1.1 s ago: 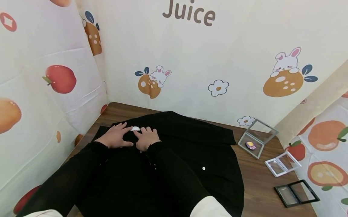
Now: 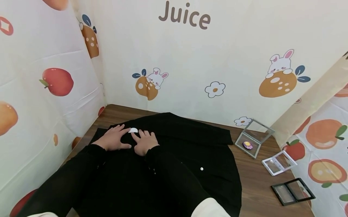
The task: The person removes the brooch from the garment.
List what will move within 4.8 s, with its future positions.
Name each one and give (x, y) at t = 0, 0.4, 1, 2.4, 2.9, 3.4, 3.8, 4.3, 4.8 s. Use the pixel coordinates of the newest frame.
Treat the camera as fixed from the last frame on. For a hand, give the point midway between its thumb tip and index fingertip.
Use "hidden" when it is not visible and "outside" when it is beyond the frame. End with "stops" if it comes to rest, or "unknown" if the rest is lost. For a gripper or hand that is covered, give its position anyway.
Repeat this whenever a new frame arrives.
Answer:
round orange-pink brooch with white back: (133, 130) (133, 131) (134, 130) (129, 130) (127, 129) (136, 125) (161, 131) (182, 147) (185, 150)
left hand: (130, 137) (129, 132) (129, 129) (123, 130) (120, 129) (131, 124) (155, 132) (175, 148) (178, 154)
right hand: (132, 139) (132, 140) (132, 140) (131, 140) (133, 140) (144, 135) (161, 134) (181, 151) (185, 153)

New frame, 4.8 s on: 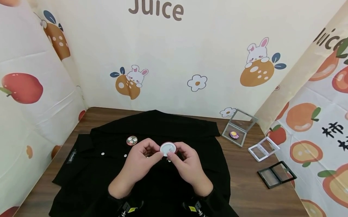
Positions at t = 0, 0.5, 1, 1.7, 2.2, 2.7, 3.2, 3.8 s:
round orange-pink brooch with white back: (168, 149) (168, 152) (170, 154) (168, 153) (167, 153) (168, 156) (169, 158) (168, 164)
left hand: (161, 154) (161, 153) (162, 155) (162, 154) (161, 155) (163, 157) (164, 158) (150, 165)
right hand: (168, 152) (168, 155) (169, 156) (168, 155) (166, 156) (168, 154) (167, 158) (165, 165)

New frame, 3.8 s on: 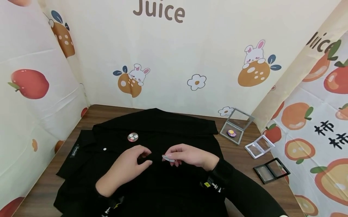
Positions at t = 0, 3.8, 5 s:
round orange-pink brooch with white back: (169, 159) hidden (254, 150)
left hand: (151, 159) (130, 168) (127, 135)
right hand: (165, 159) (236, 139) (147, 140)

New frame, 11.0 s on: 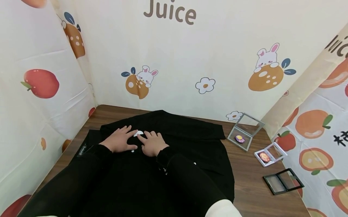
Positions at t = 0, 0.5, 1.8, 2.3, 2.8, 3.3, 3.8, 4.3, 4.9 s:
round multicolored patterned brooch with white back: (139, 133) (138, 133) (139, 132) (135, 133) (133, 134) (129, 134) (130, 133) (140, 133) (161, 146)

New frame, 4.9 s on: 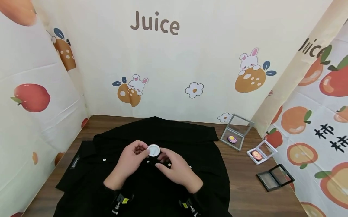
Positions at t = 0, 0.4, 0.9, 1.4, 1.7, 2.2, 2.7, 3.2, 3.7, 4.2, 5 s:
round multicolored patterned brooch with white back: (153, 150) (162, 161) (166, 163) (167, 161) (167, 162) (166, 161) (166, 162) (165, 165) (168, 169) (168, 170) (173, 167)
left hand: (148, 150) (156, 161) (160, 165) (161, 163) (161, 163) (160, 163) (160, 163) (160, 165) (162, 167) (162, 168) (154, 179)
right hand: (155, 157) (161, 164) (165, 166) (165, 163) (165, 163) (165, 162) (165, 164) (165, 165) (163, 169) (164, 170) (171, 169)

